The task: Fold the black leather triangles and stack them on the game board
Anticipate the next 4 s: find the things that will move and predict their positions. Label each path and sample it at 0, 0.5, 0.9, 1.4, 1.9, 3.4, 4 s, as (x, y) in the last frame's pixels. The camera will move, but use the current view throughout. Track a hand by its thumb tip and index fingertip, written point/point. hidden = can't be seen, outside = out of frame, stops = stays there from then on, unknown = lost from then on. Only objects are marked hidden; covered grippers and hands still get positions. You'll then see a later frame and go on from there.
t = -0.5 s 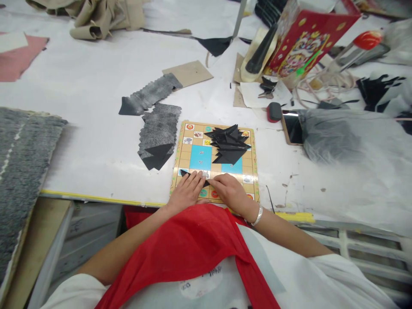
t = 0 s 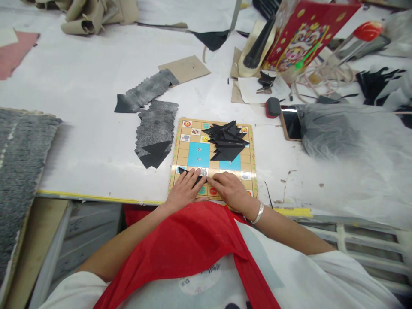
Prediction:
black leather triangle: (192, 178) (192, 177) (192, 183) (199, 173) (212, 177) (233, 138) hidden
stack of folded black leather triangles: (226, 141) (226, 141) (226, 141) (226, 141) (226, 141) (233, 145) (219, 140)
left hand: (205, 196)/(205, 176) (205, 197)/(205, 176) (192, 190)/(186, 169) (210, 192)/(210, 175) (213, 180)/(212, 175) (230, 140)/(232, 130) (200, 146)/(204, 140)
right hand: (214, 187)/(206, 179) (215, 190)/(207, 181) (213, 191)/(209, 187) (214, 177)/(214, 176) (219, 175)/(220, 177) (238, 136)/(242, 127) (204, 149)/(200, 137)

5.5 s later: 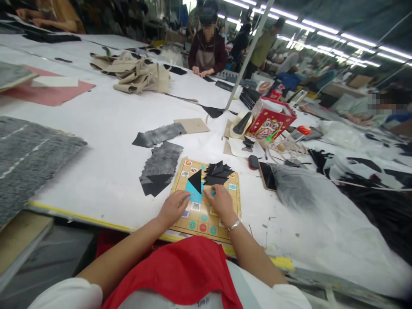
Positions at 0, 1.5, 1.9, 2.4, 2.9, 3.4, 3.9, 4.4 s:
black leather triangle: (196, 180) (183, 151) (190, 212) (193, 216) (192, 212) stops
left hand: (188, 198)/(192, 196) (156, 187)/(153, 190) (164, 201)/(164, 201) (187, 220)/(191, 213) (189, 217)/(190, 208) (185, 212)/(186, 202) (186, 215)/(187, 204) (185, 213)/(184, 200)
right hand: (205, 189)/(211, 190) (191, 155)/(189, 158) (189, 208)/(195, 210) (194, 209)/(196, 206) (196, 207)/(194, 208) (194, 212)/(191, 209) stops

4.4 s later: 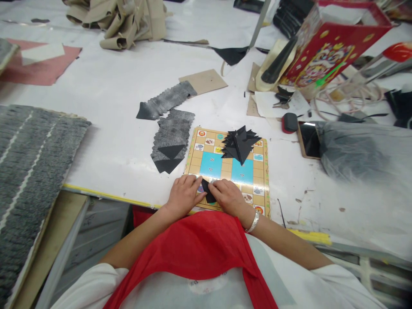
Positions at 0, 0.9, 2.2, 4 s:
black leather triangle: (208, 191) (212, 193) (214, 191) (224, 198)
left hand: (203, 192)/(201, 177) (212, 201)/(211, 184) (221, 215)/(223, 191) (219, 190)/(219, 190)
right hand: (211, 192)/(209, 188) (223, 199)/(219, 191) (241, 204)/(232, 195) (239, 198)/(238, 201)

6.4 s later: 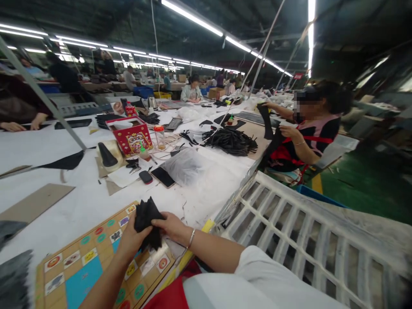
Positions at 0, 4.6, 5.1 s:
left hand: (152, 222)/(140, 206) outside outside

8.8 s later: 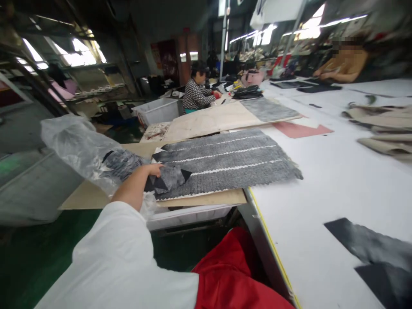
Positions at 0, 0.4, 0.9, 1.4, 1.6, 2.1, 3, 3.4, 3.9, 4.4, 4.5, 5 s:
narrow row of overlapping grey-black triangles: (372, 246) (372, 246) (394, 265) outside outside outside (394, 265) (383, 268) (389, 278) outside outside outside
small bunch of grey-black triangles: (385, 286) outside outside outside (398, 264) (378, 260) hidden hidden hidden hidden hidden hidden

